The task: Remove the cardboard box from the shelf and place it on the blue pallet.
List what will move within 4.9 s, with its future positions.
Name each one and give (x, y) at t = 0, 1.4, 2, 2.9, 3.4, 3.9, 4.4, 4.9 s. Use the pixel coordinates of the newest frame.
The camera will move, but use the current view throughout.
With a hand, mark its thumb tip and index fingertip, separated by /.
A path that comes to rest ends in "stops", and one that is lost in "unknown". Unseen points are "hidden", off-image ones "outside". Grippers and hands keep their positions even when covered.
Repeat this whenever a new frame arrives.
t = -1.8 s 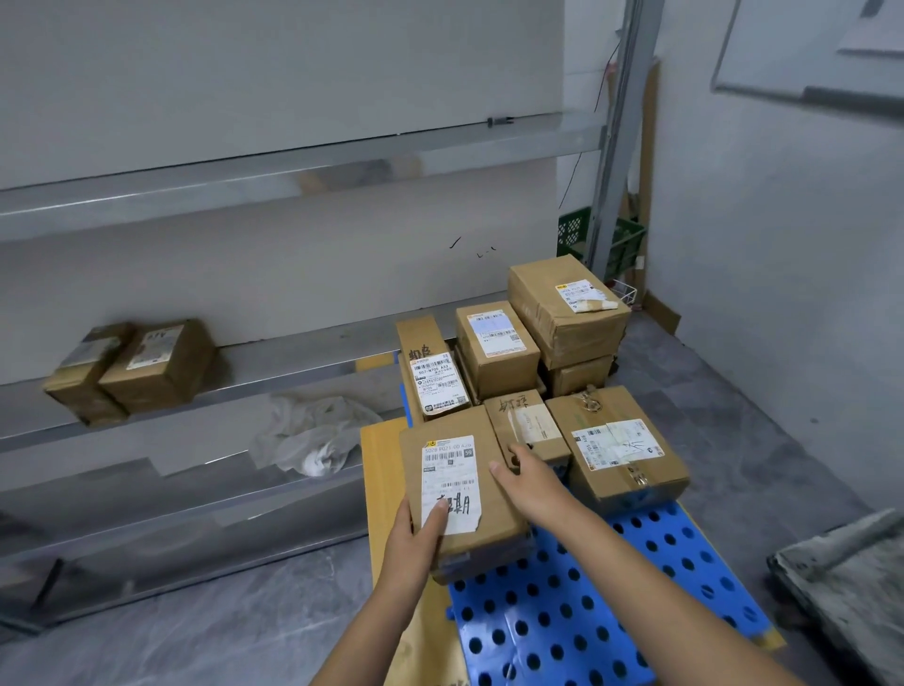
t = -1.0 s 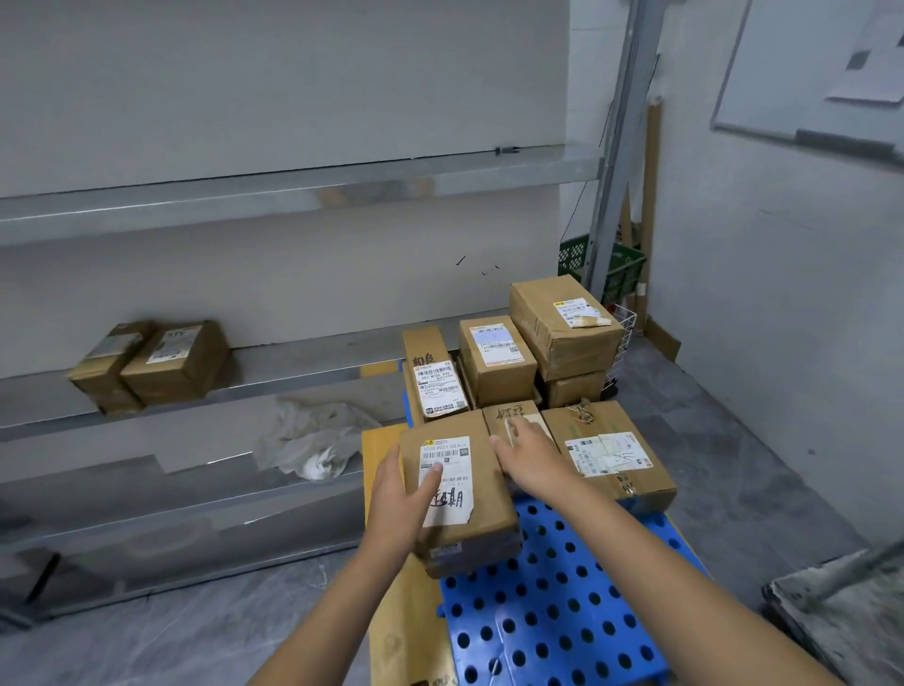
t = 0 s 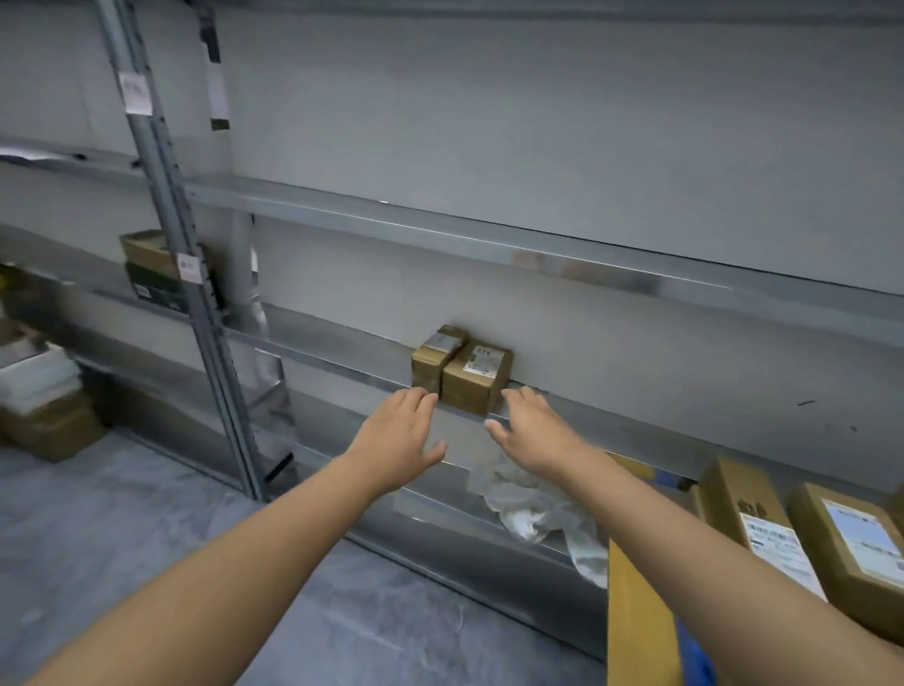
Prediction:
narrow cardboard box with red sticker: (438, 356) (438, 356) (432, 346) (412, 326) (452, 375) (627, 640) outside outside
left hand: (450, 434)/(438, 385) (421, 339)/(420, 326) (427, 347)/(432, 344) (411, 328)/(418, 323) (450, 378)/(468, 359) (616, 644)/(668, 622) outside outside
right hand: (487, 418)/(504, 395) (438, 338)/(442, 345) (432, 337)/(439, 339) (414, 322)/(430, 322) (457, 379)/(472, 374) (639, 652)/(664, 627) outside outside

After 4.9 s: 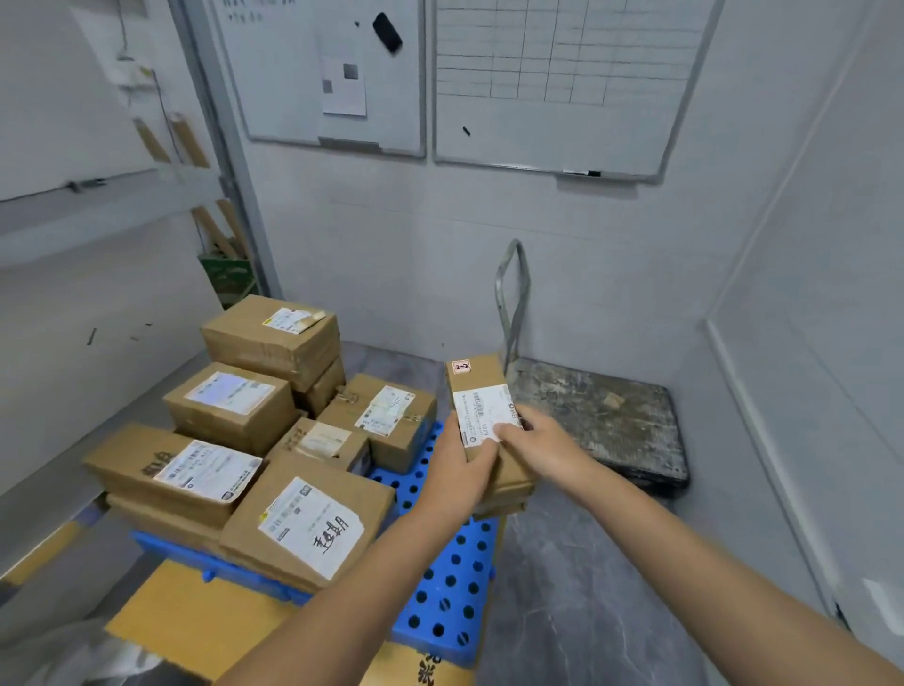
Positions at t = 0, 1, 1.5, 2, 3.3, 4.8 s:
narrow cardboard box with red sticker: (487, 429) (393, 392) (331, 400) (313, 404) stops
left hand: (491, 431)/(479, 398) (410, 395)/(372, 379) (345, 404)/(308, 395) (326, 405)/(295, 402) outside unknown
right hand: (497, 429)/(490, 414) (400, 385)/(382, 381) (341, 392)/(328, 396) (319, 398)/(310, 399) (112, 655)/(35, 641) outside

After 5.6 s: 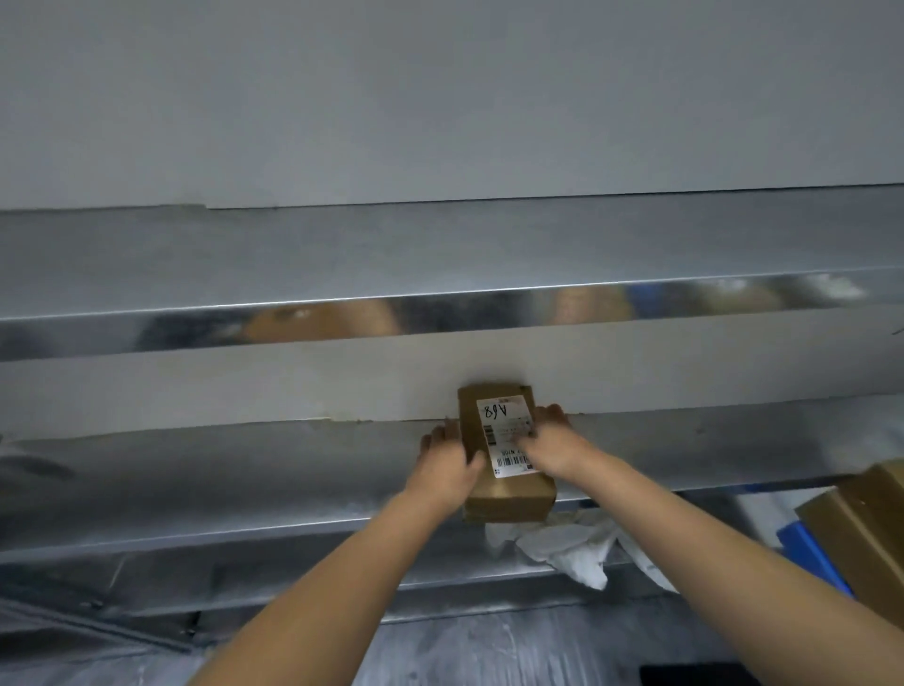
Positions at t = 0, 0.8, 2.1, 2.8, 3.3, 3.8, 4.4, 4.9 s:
cardboard box marked A68: (504, 448) (504, 460) outside outside hidden hidden outside outside
left hand: (481, 449)/(464, 428) (481, 457)/(474, 436) outside unknown
right hand: (516, 435)/(521, 421) (503, 447)/(513, 451) outside unknown

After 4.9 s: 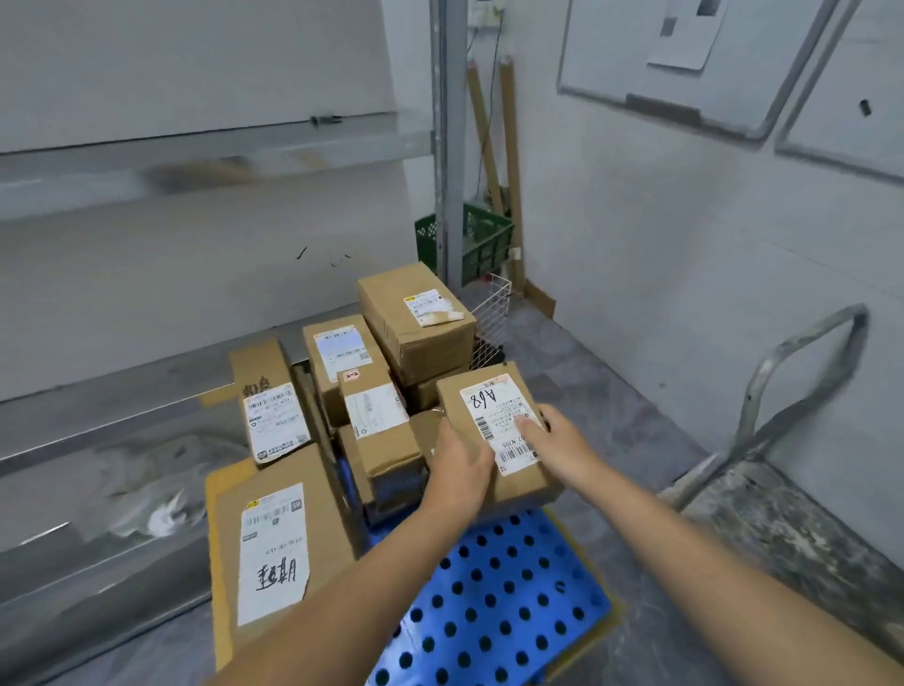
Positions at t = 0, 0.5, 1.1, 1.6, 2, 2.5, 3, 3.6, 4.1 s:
wide cardboard box with handwritten label: (282, 549) (282, 549) (282, 549) (315, 529) (313, 532) (297, 544) stops
cardboard box marked A68: (497, 436) (469, 422) (472, 423) (468, 428) (471, 426) (479, 431) stops
left hand: (490, 438)/(472, 411) (470, 419)/(416, 392) (315, 421)/(291, 393) (280, 488)/(260, 526) (283, 487)/(258, 514) (240, 441)/(235, 457) (217, 398)/(232, 419) (271, 383)/(279, 404) (282, 395)/(266, 387)
right hand: (519, 417)/(521, 411) (486, 403)/(490, 399) (482, 393)/(489, 390) (479, 400)/(475, 386) (471, 407)/(476, 392) (488, 333)/(496, 359) (452, 284)/(454, 306) (427, 291)/(424, 320) (429, 312)/(437, 296)

